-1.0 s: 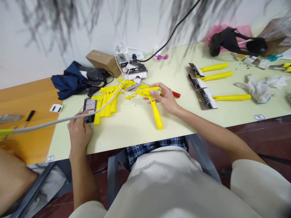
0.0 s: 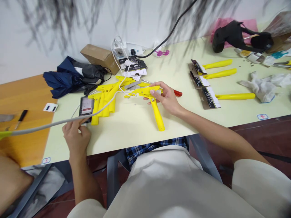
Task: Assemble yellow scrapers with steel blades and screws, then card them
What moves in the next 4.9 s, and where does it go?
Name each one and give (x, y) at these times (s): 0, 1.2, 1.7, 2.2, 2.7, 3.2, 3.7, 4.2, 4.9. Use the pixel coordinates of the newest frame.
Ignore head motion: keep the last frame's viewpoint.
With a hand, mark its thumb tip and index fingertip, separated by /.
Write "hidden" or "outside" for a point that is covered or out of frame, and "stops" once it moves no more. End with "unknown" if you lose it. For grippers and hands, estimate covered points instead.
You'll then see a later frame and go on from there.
yellow plastic scraper: (155, 105) (155, 104) (155, 103) (155, 104) (153, 105) (153, 108) (149, 110) stops
left hand: (82, 126)/(86, 116) (78, 128)/(82, 117) (81, 127)/(86, 118) (86, 123)/(88, 111) (102, 124)/(106, 119) (147, 101)/(146, 94) (142, 100)/(139, 98) (143, 100)/(138, 99) (129, 91)/(132, 91)
right hand: (149, 91)/(150, 88) (149, 89)/(151, 87) (151, 90)/(152, 86) (151, 90)/(153, 86) (149, 93)/(150, 90) (146, 100)/(149, 96) (146, 104)/(146, 96) (144, 101)/(148, 99) (145, 95)/(150, 96)

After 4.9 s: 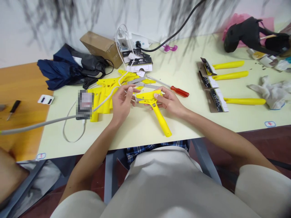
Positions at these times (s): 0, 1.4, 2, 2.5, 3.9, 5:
left hand: (134, 88)/(136, 88) (145, 100)/(146, 94) (148, 103)/(148, 96) (149, 104)/(150, 94) (145, 97)/(144, 98) (145, 100)/(145, 95)
right hand: (152, 94)/(156, 95) (150, 99)/(157, 96) (156, 98)/(155, 94) (155, 92)/(154, 94) (149, 103)/(151, 96) (149, 105)/(151, 95)

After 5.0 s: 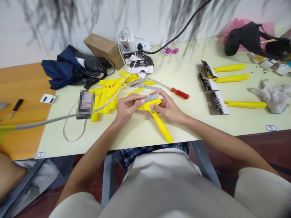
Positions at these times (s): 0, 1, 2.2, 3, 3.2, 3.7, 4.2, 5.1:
left hand: (145, 101)/(146, 96) (144, 103)/(146, 100) (145, 104)/(145, 100) (144, 101)/(142, 102) (144, 102)/(142, 102) (144, 102)/(142, 102) (144, 100)/(141, 102) (139, 93)/(138, 96)

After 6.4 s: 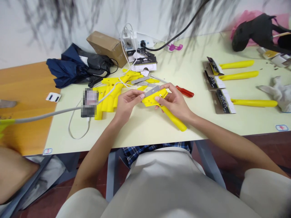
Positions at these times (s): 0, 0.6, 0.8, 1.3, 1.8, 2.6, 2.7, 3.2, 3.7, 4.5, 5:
left hand: (146, 96)/(144, 94) (145, 94)/(143, 92) (146, 95)/(143, 93) (147, 97)/(145, 92) (151, 101)/(147, 95) (151, 100)/(149, 94) (150, 99)/(148, 94) (150, 99)/(148, 94) (150, 99)/(150, 93) (150, 101)/(149, 92) (149, 101)/(148, 93)
right hand: (155, 99)/(160, 92) (152, 102)/(160, 93) (152, 102)/(160, 93) (152, 101)/(162, 92) (152, 101)/(164, 92) (152, 101)/(152, 98) (152, 102)/(152, 98) (151, 101)/(152, 99) (152, 99)/(153, 96) (155, 98)/(157, 93) (155, 98)/(158, 94)

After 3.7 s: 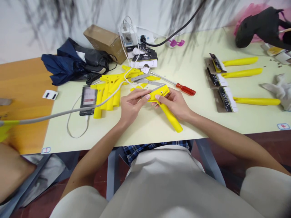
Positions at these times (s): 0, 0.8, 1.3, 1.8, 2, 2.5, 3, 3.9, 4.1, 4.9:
yellow plastic scraper: (165, 108) (165, 109) (165, 110) (163, 110) (164, 110) (163, 111) (161, 111) (163, 108) (163, 107) (165, 100)
steel scraper blade: (154, 90) (153, 91) (152, 93) (151, 92) (150, 93) (151, 95) (151, 94) (142, 83) (141, 81) (139, 85)
left hand: (151, 97)/(151, 91) (151, 99)/(150, 90) (150, 99)/(149, 91) (150, 97)/(148, 91) (151, 98)/(148, 91) (151, 100)/(148, 90) (150, 98)/(148, 91) (136, 88)/(135, 86) (133, 86)/(130, 86) (130, 88)/(126, 88)
right hand: (154, 97)/(154, 94) (156, 96)/(158, 91) (156, 96)/(159, 92) (157, 95)/(164, 90) (157, 94)/(164, 91) (158, 93)/(163, 92) (154, 101)/(160, 91) (158, 96)/(161, 89) (159, 94)/(160, 89) (166, 88)/(168, 82)

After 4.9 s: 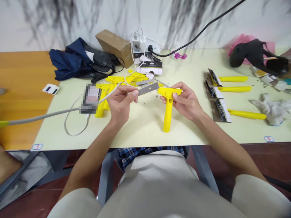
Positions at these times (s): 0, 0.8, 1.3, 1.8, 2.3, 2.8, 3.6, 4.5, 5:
yellow plastic scraper: (169, 105) (170, 105) (170, 106) (170, 107) (169, 109) (168, 111) (166, 113) (161, 116) (161, 117)
steel scraper blade: (148, 89) (146, 88) (146, 88) (145, 88) (150, 93) (149, 91) (155, 95) (159, 99) (161, 100)
left hand: (140, 91)/(135, 91) (138, 89)/(134, 91) (138, 90)/(134, 91) (137, 90)/(134, 90) (143, 94)/(139, 93) (140, 89)/(137, 89) (148, 95)/(145, 94) (154, 97)/(153, 99) (156, 102)/(153, 100)
right hand: (172, 95)/(173, 90) (172, 93)/(173, 89) (171, 94)/(172, 89) (169, 97)/(171, 90) (168, 99)/(170, 90) (167, 101)/(167, 92) (164, 105)/(166, 95) (159, 110)/(160, 99) (160, 110)/(162, 95)

